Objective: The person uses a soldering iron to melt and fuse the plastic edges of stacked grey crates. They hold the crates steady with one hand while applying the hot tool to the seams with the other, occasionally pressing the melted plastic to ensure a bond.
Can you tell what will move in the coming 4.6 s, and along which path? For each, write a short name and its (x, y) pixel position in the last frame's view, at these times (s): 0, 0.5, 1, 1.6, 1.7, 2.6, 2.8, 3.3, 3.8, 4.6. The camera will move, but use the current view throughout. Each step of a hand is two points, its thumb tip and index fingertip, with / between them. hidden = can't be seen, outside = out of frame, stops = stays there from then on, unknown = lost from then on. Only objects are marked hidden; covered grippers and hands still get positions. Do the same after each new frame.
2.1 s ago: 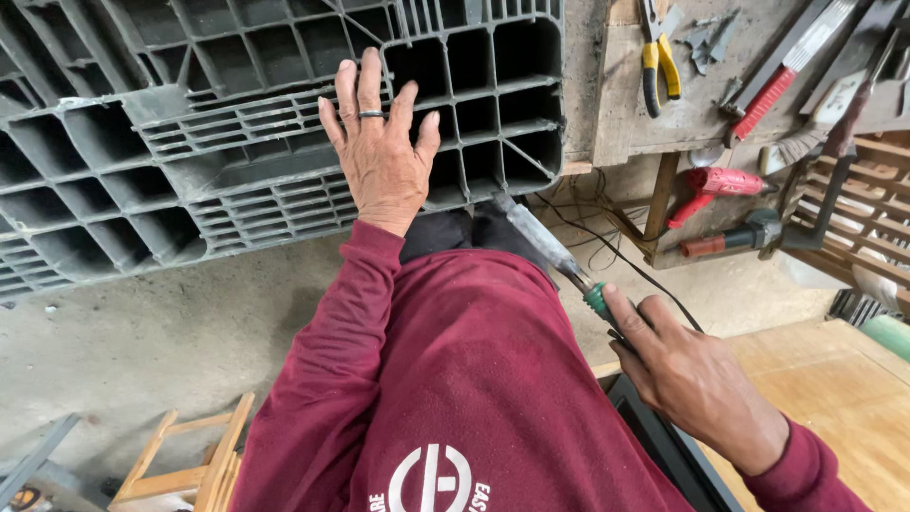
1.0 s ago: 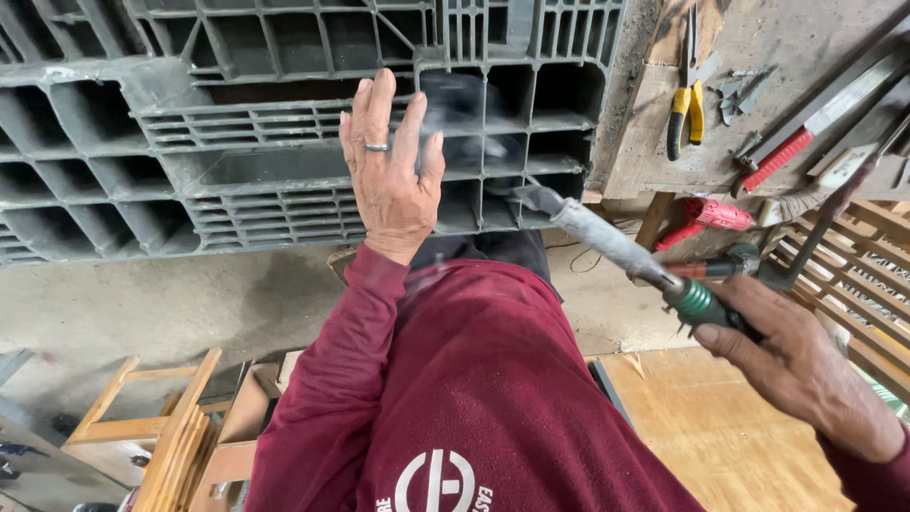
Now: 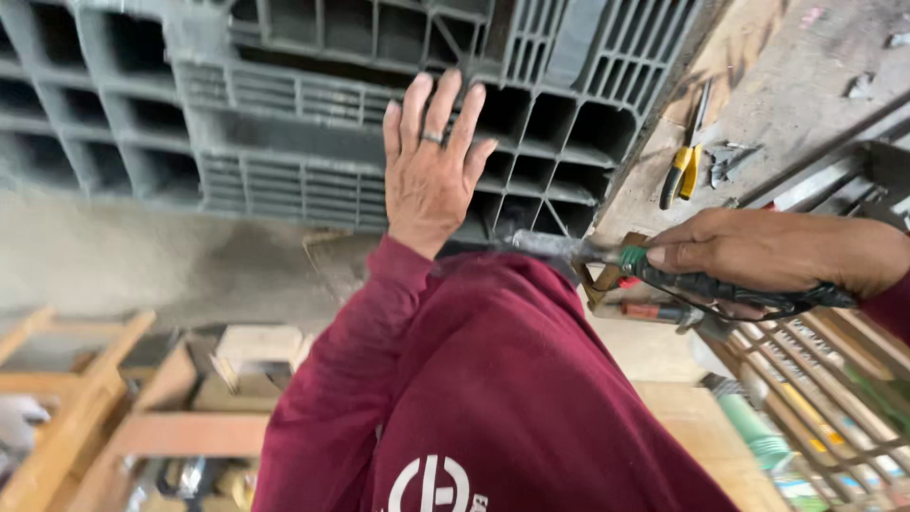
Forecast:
soldering iron with green and black handle: (619, 257) (614, 225) (618, 219) (601, 231) (595, 233) (605, 247) (601, 246) (584, 247) (607, 246) (549, 329)
left hand: (491, 144)/(475, 90) (480, 133)/(432, 84) (468, 139)/(408, 99) (461, 144)/(406, 105) (463, 144)/(407, 104) (457, 144)/(403, 106) (457, 146)/(404, 107) (459, 145)/(403, 107) (445, 140)/(389, 105) (403, 173)/(369, 133)
right hand: (662, 251)/(654, 262) (634, 205)/(701, 241) (660, 185)/(710, 229) (627, 203)/(683, 247) (622, 205)/(689, 254) (625, 224)/(684, 271) (621, 223)/(681, 270) (602, 222)/(668, 267) (628, 236)/(693, 268) (558, 364)/(568, 315)

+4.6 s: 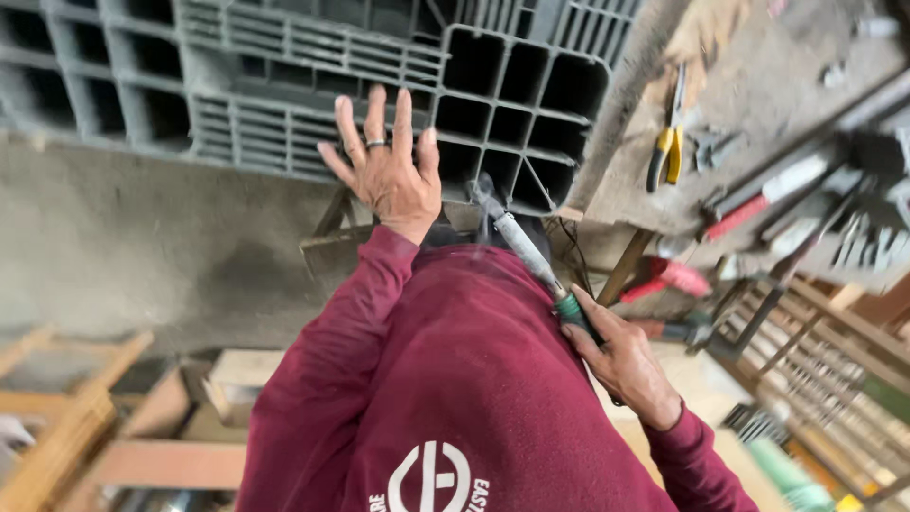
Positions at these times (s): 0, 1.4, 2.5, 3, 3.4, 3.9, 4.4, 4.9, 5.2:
soldering iron with green and black handle: (560, 296) (493, 305) (618, 250) (664, 210) (681, 201) (637, 233) (628, 209) (689, 215) (627, 141)
left hand: (432, 132)/(405, 93) (448, 114)/(437, 74) (462, 93)/(439, 52) (584, 78)/(583, 53) (571, 71)/(564, 43) (573, 61)/(564, 30) (565, 72)/(560, 31) (583, 90)/(580, 39) (564, 75)/(563, 39)
right hand: (568, 331)/(579, 283) (481, 337)/(510, 304) (604, 278)/(636, 251) (657, 245)/(682, 208) (683, 239)/(696, 198) (668, 262)/(607, 265) (657, 249)/(613, 238) (657, 247)/(667, 238) (617, 174)/(621, 152)

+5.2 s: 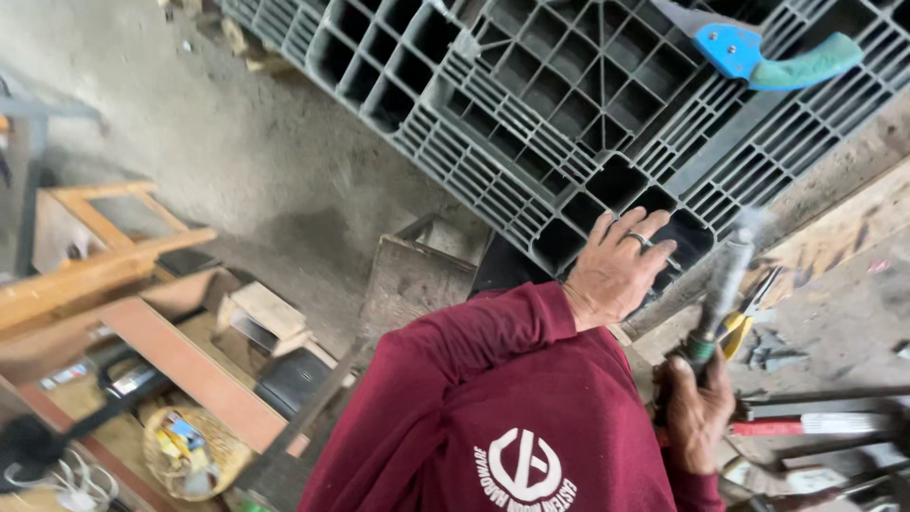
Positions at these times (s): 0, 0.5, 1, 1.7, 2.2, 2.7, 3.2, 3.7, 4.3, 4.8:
soldering iron with green and black handle: (704, 334) (734, 242) (894, 266) outside (905, 306) stops
blue knife with teal handle: (732, 50) (732, 50) (732, 50) outside outside (893, 274) (821, 267) stops
crumpled grey rag: hidden hidden hidden hidden hidden outside outside outside outside (727, 170)
left hand: (662, 267)/(672, 242) (690, 282)/(697, 259) (883, 276)/outside outside outside outside outside outside outside (732, 193)/(767, 116)
right hand: (683, 360)/(695, 341) (736, 273)/(753, 248) (897, 277)/outside outside outside outside/(907, 290) outside outside outside (733, 189)/(739, 160)

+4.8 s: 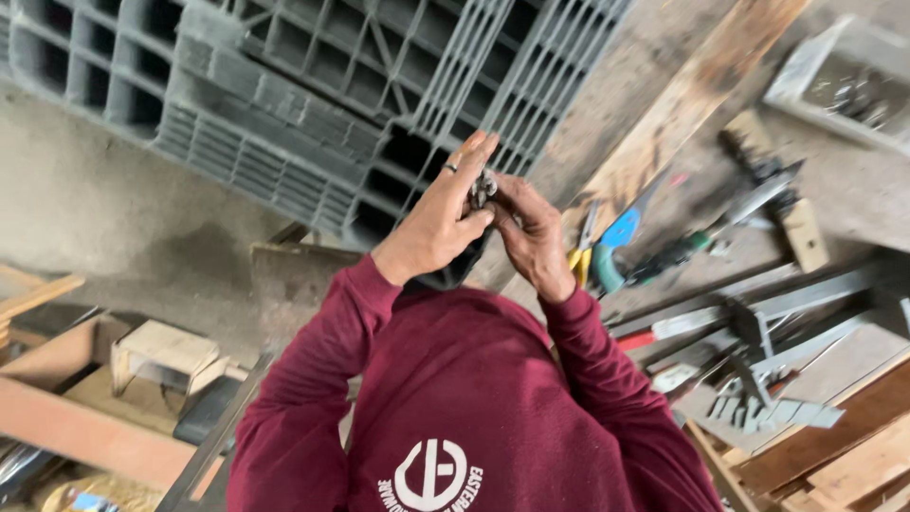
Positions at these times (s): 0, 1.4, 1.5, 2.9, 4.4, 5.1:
crumpled grey rag: (483, 188) (410, 224) (426, 219) (482, 228) hidden (705, 108)
left hand: (483, 214)/(491, 135) (408, 217)/(414, 217) (419, 215)/(425, 215) (464, 234)/(476, 225) (534, 198)/(520, 194) (720, 118)/(723, 72)
right hand: (490, 207)/(486, 178) (499, 181)/(501, 167) (498, 181)/(500, 167) (525, 280)/(533, 264) (553, 233)/(549, 214) (716, 112)/(737, 87)

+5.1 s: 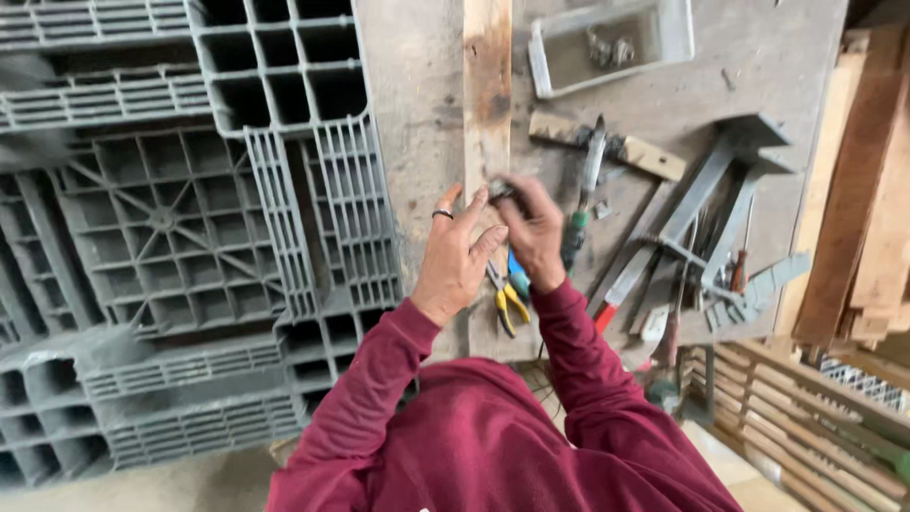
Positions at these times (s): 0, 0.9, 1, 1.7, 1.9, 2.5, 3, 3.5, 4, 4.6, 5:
crumpled grey rag: (500, 192) (536, 115) stops
large grey plastic pallet crate: (164, 220) (123, 248) (118, 248) (168, 215) (172, 220) (120, 240) (119, 220) (109, 255) (139, 337) (289, 273) (288, 268)
left hand: (501, 230)/(481, 190) (367, 129)/(329, 154) (362, 132)/(324, 156) (300, 379)/(263, 353) (277, 415)/(247, 387) (229, 431)/(190, 412) (293, 372)/(245, 332) (178, 476)/(150, 440) (302, 503)/(283, 488) (290, 399)/(235, 406) (288, 404)/(232, 409)
right hand: (506, 201)/(505, 178) (401, 265)/(400, 240) (393, 267)/(396, 243) (291, 442)/(296, 437) (304, 393)/(304, 385) (288, 312)/(298, 299) (299, 274)/(328, 278) (206, 462)/(244, 444) (256, 396)/(239, 384) (266, 311)/(300, 292) (260, 319)/(303, 307)

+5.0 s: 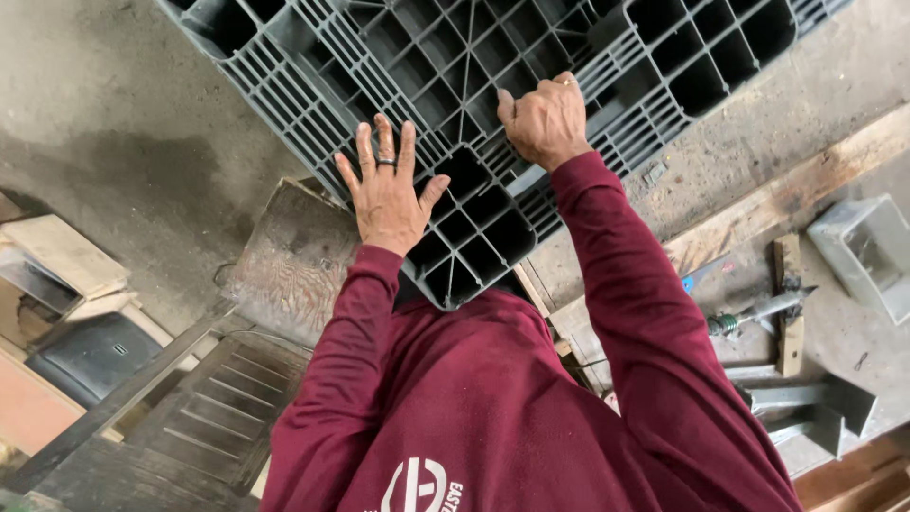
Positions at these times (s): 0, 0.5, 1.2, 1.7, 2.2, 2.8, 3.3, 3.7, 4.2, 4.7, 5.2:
large grey plastic pallet crate: (462, 78) (452, 88) outside outside outside outside outside outside outside outside outside
left hand: (446, 175)/(405, 123) (446, 186)/(434, 139) (463, 191)/(457, 164) (570, 141)/(559, 135) (614, 138)/(592, 148) (629, 126)/(599, 136) (631, 134)/(603, 138) (627, 137)/(598, 138) (624, 153)/(583, 153) (638, 139)/(593, 151) (633, 159)/(608, 161)
right hand: (500, 94)/(530, 129) (524, 171)/(543, 141) (574, 224)/(566, 216) (698, 157)/(712, 150) (499, 206)/(532, 200) (538, 226)/(559, 227) (539, 233)/(562, 235) (534, 231)/(554, 232) (526, 225)/(541, 222) (528, 224)/(548, 225) (530, 223)/(550, 223)

